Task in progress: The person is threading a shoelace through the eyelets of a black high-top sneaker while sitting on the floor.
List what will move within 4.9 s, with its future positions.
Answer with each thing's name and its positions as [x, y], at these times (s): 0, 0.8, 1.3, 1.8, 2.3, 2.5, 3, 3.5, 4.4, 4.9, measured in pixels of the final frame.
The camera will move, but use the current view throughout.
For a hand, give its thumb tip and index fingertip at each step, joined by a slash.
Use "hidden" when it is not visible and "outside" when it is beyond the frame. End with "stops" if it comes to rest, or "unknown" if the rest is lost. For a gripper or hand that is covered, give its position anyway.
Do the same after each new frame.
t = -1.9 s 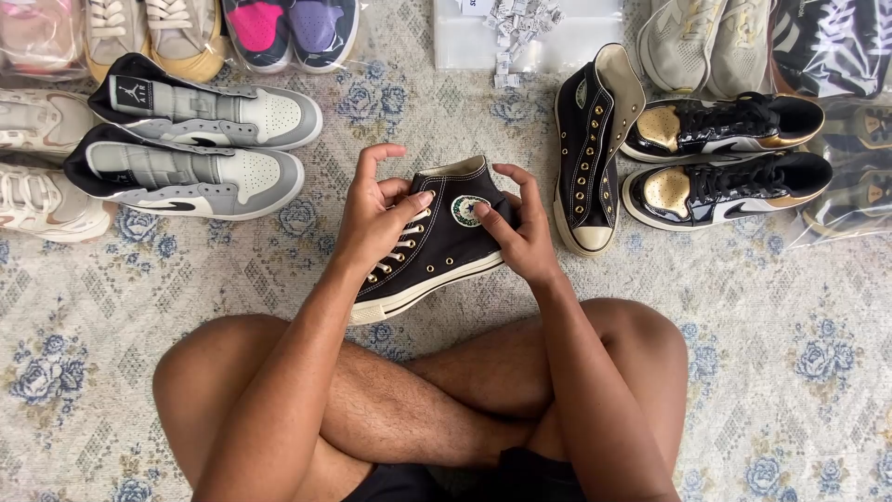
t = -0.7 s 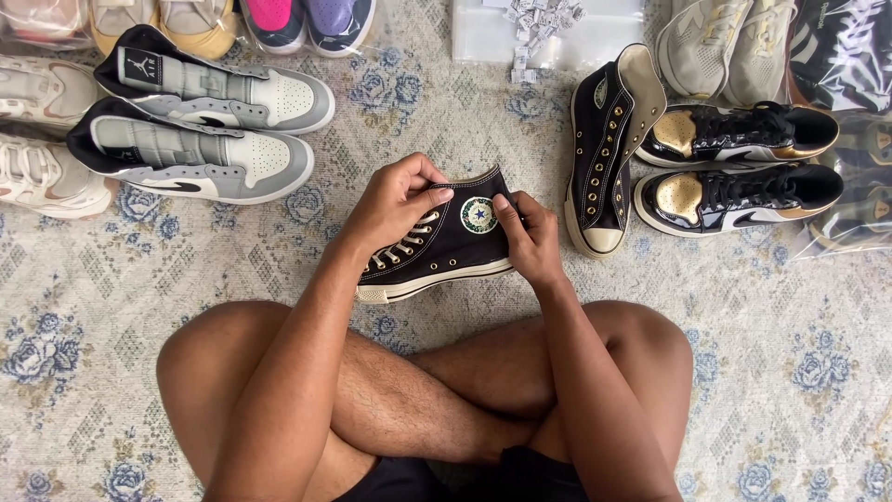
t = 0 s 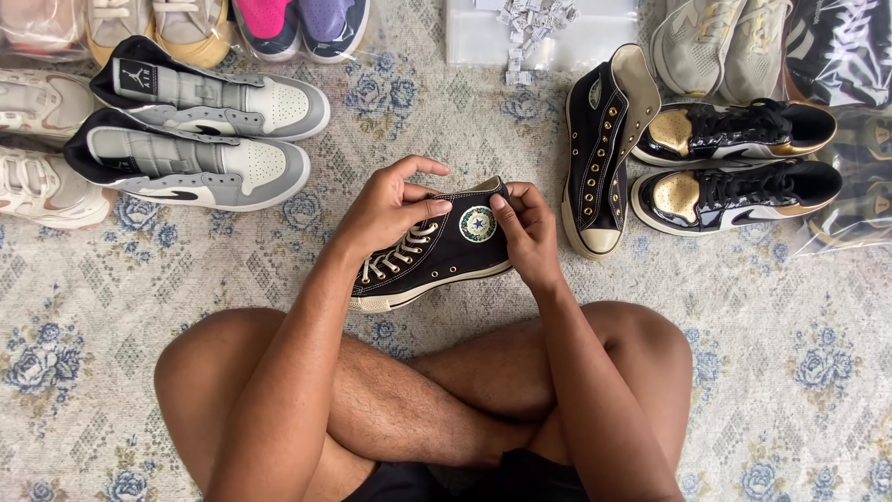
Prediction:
black high-top sneaker: [438, 250] [438, 249] [437, 250] [432, 248] [432, 240] [432, 232] [436, 225] [462, 185] [473, 206] [521, 153]
white shoelace: [401, 251] [402, 249] [401, 251] [397, 248] [393, 241] [401, 226] [407, 214] [443, 168] [463, 211] [514, 156]
left hand: [440, 211]/[445, 171] [424, 201]/[434, 178] [431, 208]/[443, 189] [423, 202]/[434, 189] [407, 189]/[423, 163] [387, 254]/[368, 190] [370, 248]/[345, 190] [364, 191]/[316, 90] [407, 230]/[413, 148] [489, 215]/[444, 135]
right hand: [494, 196]/[493, 197] [500, 196]/[499, 196] [499, 196]/[498, 196] [495, 196]/[493, 195] [495, 193]/[494, 195] [508, 189]/[505, 192] [524, 185]/[518, 200] [577, 185]/[568, 187] [597, 189]/[594, 176] [490, 212]/[577, 144]

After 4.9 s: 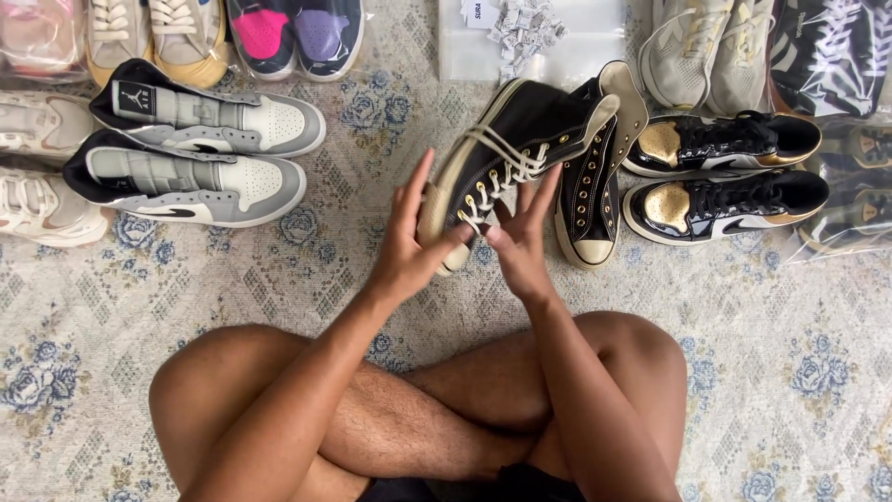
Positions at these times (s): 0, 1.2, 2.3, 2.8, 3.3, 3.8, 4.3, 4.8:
black high-top sneaker: [507, 167] [410, 174] [428, 185] [431, 188] [433, 194] [443, 219] [451, 215] [457, 212]
white shoelace: [502, 170] [434, 214] [443, 203] [444, 219] [445, 241] [454, 249] [464, 254] [463, 278]
left hand: [478, 226]/[434, 152] [350, 139]/[336, 105] [444, 219]/[426, 215] [459, 278]/[460, 295] [481, 329]/[474, 351] [490, 375]/[471, 368] [460, 250]/[452, 227] [456, 239]/[430, 193]
right hand: [480, 224]/[561, 159] [435, 292]/[482, 180] [435, 276]/[478, 192] [457, 274]/[475, 199] [448, 262]/[468, 211] [476, 258]/[460, 261] [478, 290]/[467, 301] [501, 332]/[495, 343]

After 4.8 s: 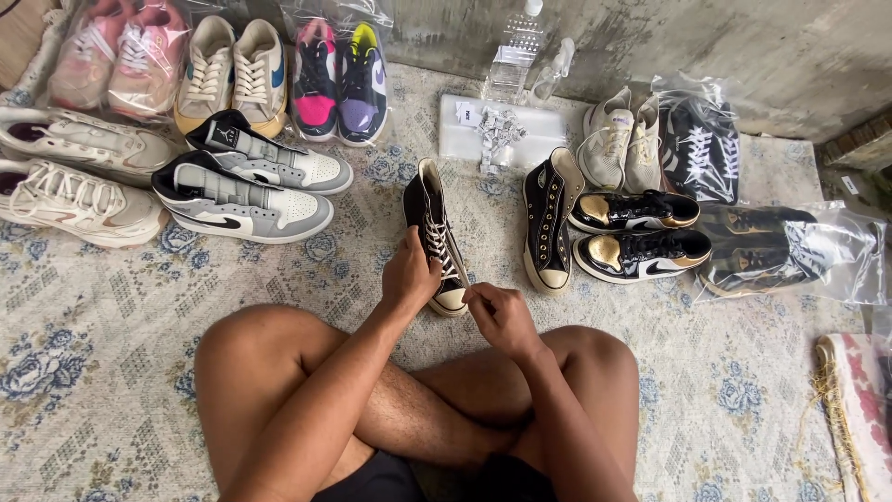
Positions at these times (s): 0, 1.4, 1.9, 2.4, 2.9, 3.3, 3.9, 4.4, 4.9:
white shoelace: [447, 257] [455, 274] [461, 288] [480, 271] [510, 293] [499, 282] [492, 296] [523, 290] [486, 282]
left hand: [434, 261]/[415, 229] [459, 227]/[431, 241] [433, 240]/[419, 219] [436, 247]/[440, 203] [502, 304]/[502, 302] [470, 283]/[472, 294] [497, 308]/[502, 310] [511, 315]/[515, 277] [466, 281]/[464, 265]
right hand: [474, 293]/[470, 307] [474, 336]/[481, 349] [501, 356]/[509, 367] [529, 341]/[533, 357] [537, 307]/[541, 311] [546, 298]/[544, 302] [523, 302]/[526, 300] [602, 259]/[598, 261] [538, 272]/[540, 271]

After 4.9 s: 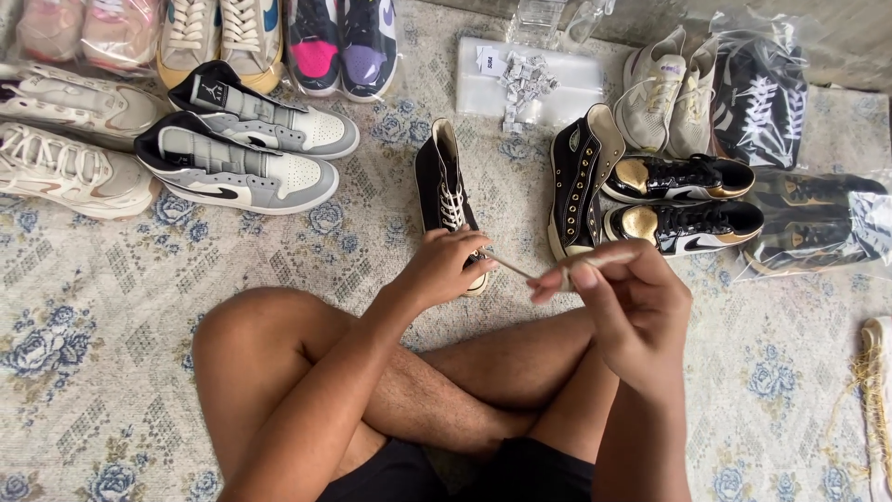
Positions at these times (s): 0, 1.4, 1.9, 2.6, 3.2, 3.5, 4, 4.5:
white shoelace: [513, 268] [478, 240] [473, 241] [469, 246] [465, 247] [462, 240] [432, 213] [381, 203]
left hand: [488, 262]/[487, 243] [481, 238]/[481, 233] [475, 230]/[473, 223] [470, 229]/[470, 223] [472, 234]/[474, 225] [465, 229]/[469, 223] [394, 165]/[395, 156] [272, 121]/[266, 107]
right hand: [580, 268]/[582, 266] [487, 239]/[487, 222] [482, 240]/[485, 223] [474, 239]/[474, 241] [472, 244]/[475, 241] [469, 247]/[469, 249] [458, 253]/[451, 262] [445, 254]/[437, 260]

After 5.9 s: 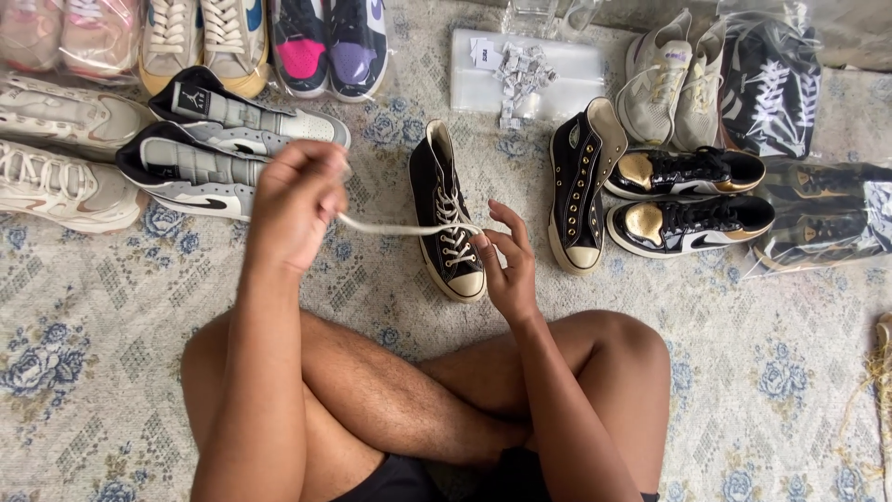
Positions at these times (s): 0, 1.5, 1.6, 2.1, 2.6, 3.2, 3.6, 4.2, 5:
white shoelace: [418, 229] [458, 231] [458, 231] [457, 233] [459, 235] [443, 262] [452, 254] [412, 264] [428, 260]
left hand: [329, 153]/[334, 152] [438, 209]/[436, 208] [437, 209]/[435, 207] [438, 208]/[441, 209] [434, 203]/[432, 200] [432, 245]/[432, 241] [453, 276]/[443, 266] [386, 239]/[381, 242] [384, 262]/[391, 280]
right hand: [478, 237]/[471, 238] [502, 217]/[487, 233] [502, 217]/[487, 233] [491, 221]/[478, 236] [491, 227]/[479, 243] [465, 264]/[461, 264] [463, 265]/[457, 268] [462, 266]/[455, 267] [459, 271]/[452, 267]

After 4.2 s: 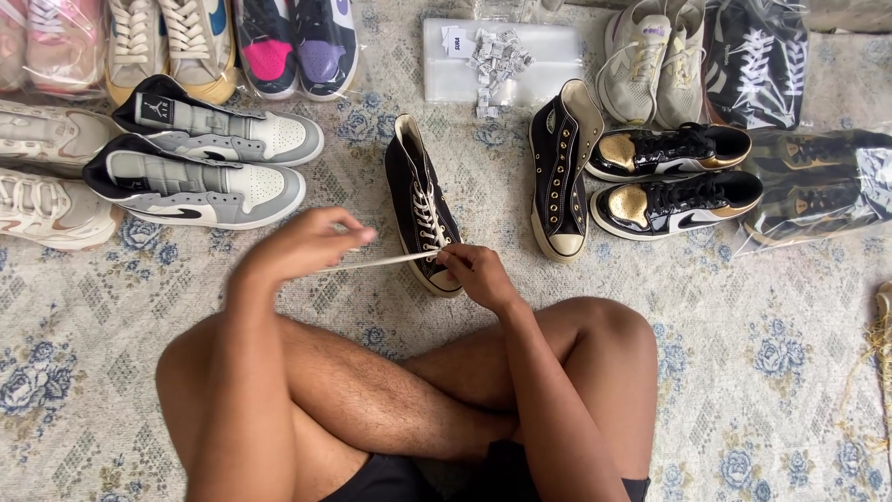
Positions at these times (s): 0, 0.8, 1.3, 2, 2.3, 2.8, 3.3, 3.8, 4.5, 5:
white shoelace: [390, 259] [404, 255] [381, 224] [380, 212] [378, 213] [372, 216] [386, 212] [429, 234] stops
left hand: [358, 236]/[355, 239] [353, 260]/[362, 278] [296, 186]/[305, 200] [291, 163]/[299, 180] [283, 167]/[296, 174] [281, 173]/[293, 190] [301, 147]/[317, 152] [409, 198]/[406, 203] [419, 214]/[418, 213] [428, 241]/[404, 220]
right hand: [443, 258]/[437, 259] [439, 264]/[434, 260] [446, 261]/[442, 254] [442, 266]/[440, 257] [443, 265]/[439, 259] [437, 276]/[432, 263] [442, 276]/[438, 269] [441, 280]/[444, 284] [449, 237]/[440, 251] [425, 267]/[460, 242]

